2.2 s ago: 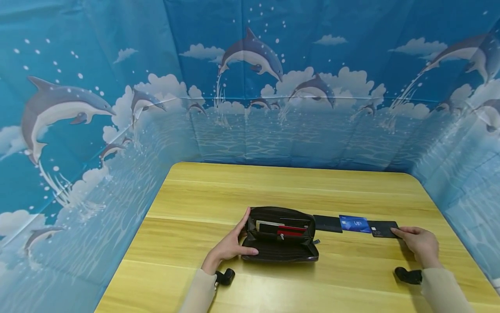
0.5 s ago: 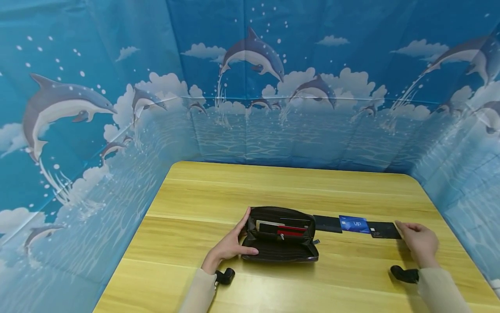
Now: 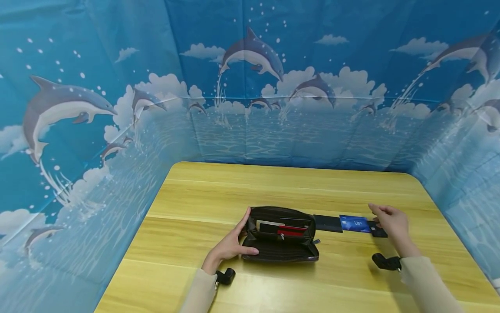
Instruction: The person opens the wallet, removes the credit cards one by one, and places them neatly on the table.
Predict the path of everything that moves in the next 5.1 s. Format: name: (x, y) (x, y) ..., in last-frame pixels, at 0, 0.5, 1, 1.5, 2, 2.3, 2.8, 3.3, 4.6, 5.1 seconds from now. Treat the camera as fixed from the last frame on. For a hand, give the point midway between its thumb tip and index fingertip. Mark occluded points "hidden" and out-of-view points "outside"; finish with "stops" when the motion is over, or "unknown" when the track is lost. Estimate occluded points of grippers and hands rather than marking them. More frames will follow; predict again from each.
right hand: (378, 207) (331, 207) (309, 217) (304, 218) stops

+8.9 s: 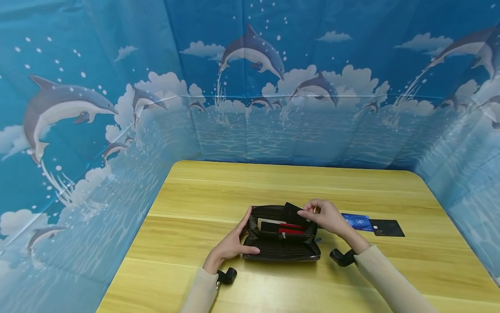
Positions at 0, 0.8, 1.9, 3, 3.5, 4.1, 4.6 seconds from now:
black credit card with chip: (295, 215) (297, 213) (308, 206) (317, 208) (325, 209) (333, 212) (338, 220)
right hand: (310, 214) (311, 211) (320, 205) (328, 204) (334, 203) (340, 207) (349, 218)

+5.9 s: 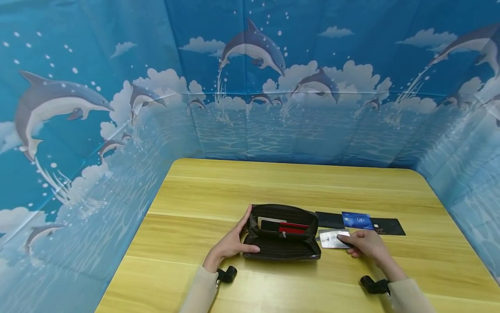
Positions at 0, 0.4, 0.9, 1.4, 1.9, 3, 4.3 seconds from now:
right hand: (349, 241) (352, 244) (352, 244) (352, 243) (351, 243) (350, 236) (289, 220)

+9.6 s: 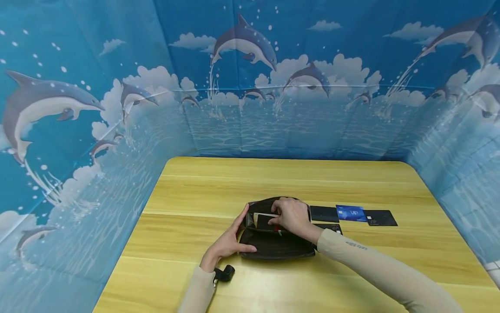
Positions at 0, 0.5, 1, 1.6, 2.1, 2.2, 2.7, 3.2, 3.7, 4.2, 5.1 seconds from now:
black card with magnetic stripe: (268, 222) (268, 220) (267, 218) (267, 213) (267, 207) (271, 206) (275, 205) (278, 202) (281, 202) (283, 198) (315, 187)
right hand: (279, 219) (280, 218) (281, 215) (280, 212) (281, 205) (282, 204) (284, 200) (288, 196) (291, 195) (298, 197) (329, 190)

